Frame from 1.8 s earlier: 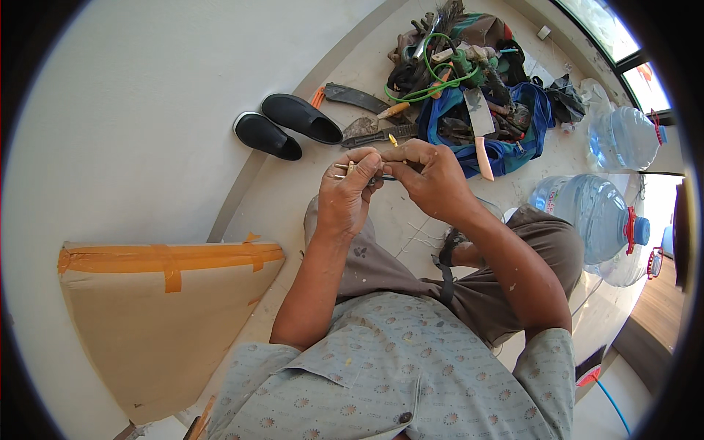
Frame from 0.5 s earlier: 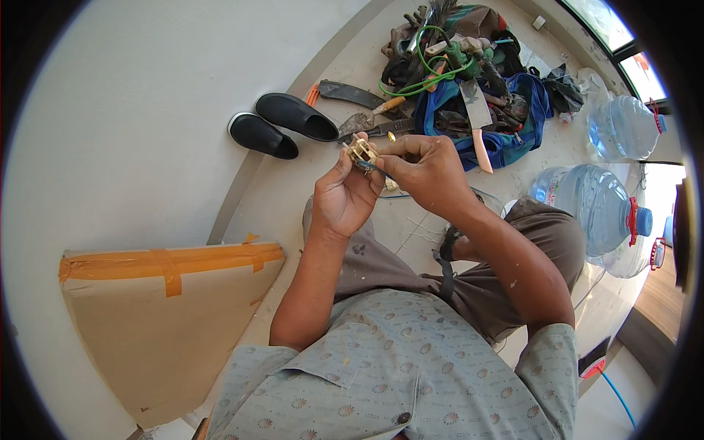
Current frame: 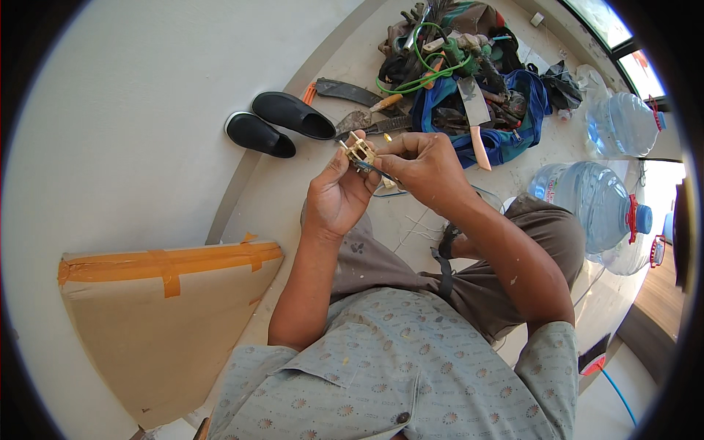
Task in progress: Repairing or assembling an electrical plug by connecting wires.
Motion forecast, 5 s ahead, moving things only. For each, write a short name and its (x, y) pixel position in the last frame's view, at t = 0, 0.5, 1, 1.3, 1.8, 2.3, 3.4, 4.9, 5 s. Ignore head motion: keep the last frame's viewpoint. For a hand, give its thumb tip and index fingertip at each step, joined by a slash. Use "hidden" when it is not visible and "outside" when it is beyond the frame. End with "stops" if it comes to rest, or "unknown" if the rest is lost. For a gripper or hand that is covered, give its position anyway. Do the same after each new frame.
cream two-pin plug insert: (360, 151) (365, 154) (364, 152) (362, 148) (352, 143) (368, 148) (387, 157) stops
small yellow screwdriver: (387, 137) (390, 138) (390, 138) (388, 137) (388, 129) (388, 123) (396, 130) (393, 137) (391, 138)
blue electrical cable: (382, 173) (386, 174) (384, 171) (378, 169) (376, 174) (385, 173) (401, 186) stops
left hand: (337, 149)/(358, 134) (339, 150)/(362, 135) (342, 151)/(360, 133) (349, 153)/(364, 134) (352, 151)/(357, 135) (358, 155)/(372, 147) (380, 162)/(393, 156) (378, 165)/(390, 162) (377, 166)/(390, 163)
right hand: (379, 160)/(381, 160) (377, 157)/(379, 157) (378, 155)/(381, 157) (375, 154)/(378, 157) (388, 153)/(376, 151) (401, 125)/(400, 120) (392, 126)/(394, 117) (390, 132)/(386, 121) (390, 133)/(384, 121)

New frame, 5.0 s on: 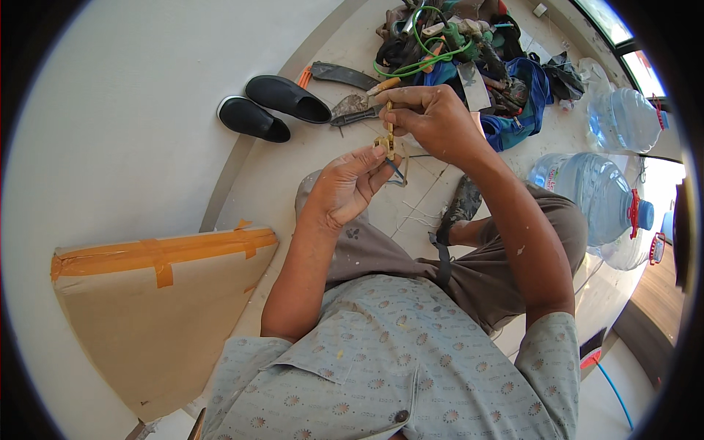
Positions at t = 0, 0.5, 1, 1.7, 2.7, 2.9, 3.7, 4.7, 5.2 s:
cream two-pin plug insert: (384, 145) (387, 145) (386, 146) (361, 126) (362, 127) (363, 127) hidden (363, 125) (361, 126)
small yellow screwdriver: (389, 120) (390, 120) (393, 119) (413, 112) hidden hidden hidden hidden hidden
blue electrical cable: (398, 174) (401, 173) (400, 174) (382, 146) (381, 147) (381, 147) (382, 150) (377, 162) hidden
left hand: (375, 149)/(388, 146) (375, 147)/(388, 145) (373, 147)/(387, 146) (352, 126)/(366, 124) (358, 134)/(362, 115) (358, 134)/(363, 116) unknown
right hand: (389, 115)/(383, 103) (392, 117)/(379, 102) (391, 112)/(383, 101) (402, 117)/(395, 109) (388, 138)/(390, 136) (387, 137)/(392, 136) (379, 134)/(388, 140) (380, 130)/(392, 139) (381, 130)/(392, 136)

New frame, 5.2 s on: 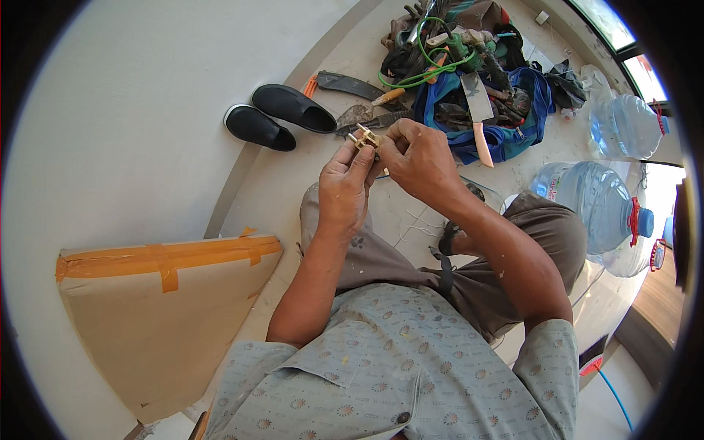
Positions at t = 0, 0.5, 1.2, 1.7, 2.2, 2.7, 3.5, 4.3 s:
cream two-pin plug insert: (365, 139) (366, 136) (364, 138) (363, 138) (366, 139) (371, 145) (389, 152) (390, 158)
small yellow screwdriver: hidden hidden (407, 140) (403, 141) (400, 142) (398, 138) (393, 130) hidden
blue electrical cable: hidden hidden hidden (379, 185) (380, 172) (390, 181) (401, 192) (403, 197)
left hand: (368, 147)/(372, 131) (366, 144)/(366, 126) (365, 147)/(369, 132) (361, 146)/(364, 128) (365, 145)/(363, 128) (374, 149)/(377, 140) (394, 157)/(398, 153) (391, 159)/(398, 161)
right hand: (385, 142)/(396, 149) (380, 142)/(393, 149) (381, 144)/(387, 147) (375, 146)/(377, 147) (378, 154)/(382, 148) (390, 134)/(388, 131) (390, 130)/(396, 124) (388, 141)/(383, 126)

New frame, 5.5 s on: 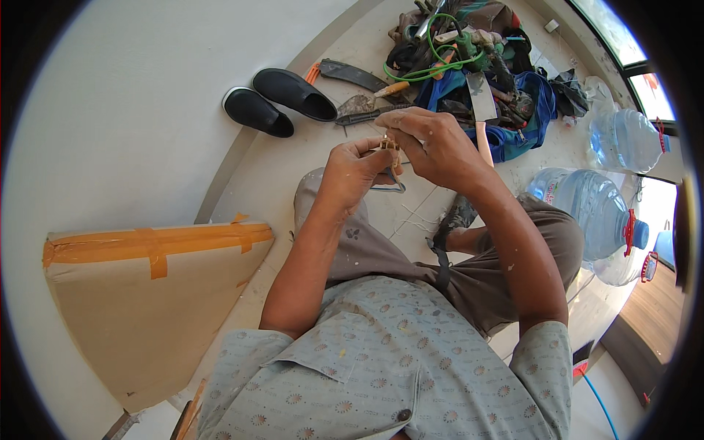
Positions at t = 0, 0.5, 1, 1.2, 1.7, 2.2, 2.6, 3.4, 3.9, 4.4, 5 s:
cream two-pin plug insert: (389, 146) (392, 159) (367, 177) (372, 180) (375, 183) (378, 189) (374, 208) (370, 205) (373, 206) (369, 211) (373, 215)
small yellow screwdriver: hidden hidden (402, 166) (397, 176) (387, 181) hidden hidden (390, 201) (381, 205) (382, 209) (383, 214)
blue electrical cable: (398, 187) (398, 194) (381, 207) (382, 212) (383, 214) (386, 218) (385, 229) (387, 224) (386, 226) (384, 230) (387, 232)
left hand: (394, 150)/(396, 147) (399, 166)/(397, 157) (371, 182)/(372, 176) (378, 186)/(375, 179) (380, 190)/(377, 180) (383, 197)/(383, 188) (379, 214)/(380, 209) (376, 210)/(378, 207) (376, 213)/(380, 208) (378, 218)/(381, 217) (380, 220)/(382, 217)
right hand: (394, 134)/(388, 123) (407, 163)/(413, 161) (406, 173)/(402, 168) (399, 183)/(395, 174) (396, 187)/(399, 187) (400, 198)/(398, 196) (395, 215)/(393, 212) (394, 204)/(398, 203) (393, 207)/(389, 205) (389, 216)/(390, 212) (394, 219)/(393, 216)

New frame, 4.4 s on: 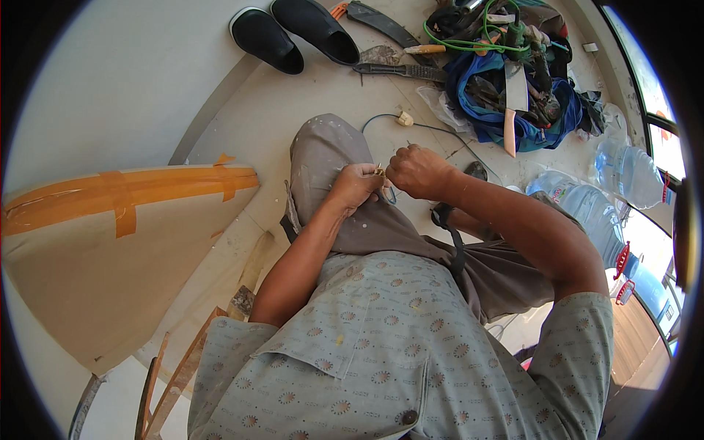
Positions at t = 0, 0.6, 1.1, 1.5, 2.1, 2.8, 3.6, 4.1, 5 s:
cream two-pin plug insert: (378, 172) (379, 175) (379, 174) (376, 163) (381, 166) (381, 173) (381, 172) (369, 109) (392, 94)
small yellow screwdriver: (393, 172) (390, 176) (389, 175) (408, 162) (391, 164) (391, 169) (391, 173) (393, 144) (417, 114)
blue electrical cable: (392, 195) (391, 197) (388, 194) (396, 184) (398, 186) (394, 196) (392, 194) (386, 136) (403, 113)
left hand: (387, 181)/(389, 180) (387, 183)/(388, 179) (383, 177)/(381, 171) (380, 168)/(383, 164) (383, 165)/(387, 168) (388, 182)/(392, 182) (386, 179)/(388, 175) (374, 119)/(373, 107) (383, 106)/(388, 82)
right hand: (400, 180)/(402, 177) (402, 185)/(400, 181) (395, 174)/(395, 182) (409, 165)/(408, 165) (402, 168)/(400, 164) (402, 181)/(401, 179) (392, 178)/(396, 180) (402, 149)/(402, 142) (421, 128)/(419, 110)

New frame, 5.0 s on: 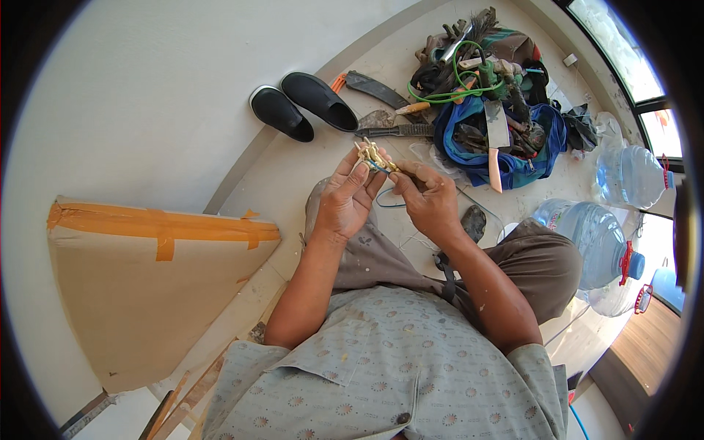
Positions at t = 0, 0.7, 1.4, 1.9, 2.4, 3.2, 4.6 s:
cream two-pin plug insert: (370, 154) (375, 155) (371, 155) (370, 155) (366, 154) (368, 155) (367, 170)
blue electrical cable: (380, 168) (384, 169) (383, 171) (383, 172) (382, 176) (383, 168) (389, 199)
left hand: (361, 165)/(367, 145) (371, 168)/(369, 146) (370, 168)/(364, 148) (371, 169)/(365, 148) (371, 165)/(363, 148) (369, 162)/(363, 148) (373, 175)/(368, 165)
right hand: (395, 178)/(393, 164) (396, 175)/(394, 168) (393, 175)/(389, 165) (393, 176)/(391, 167) (391, 183)/(390, 172) (393, 177)/(390, 167) (384, 184)/(383, 179)

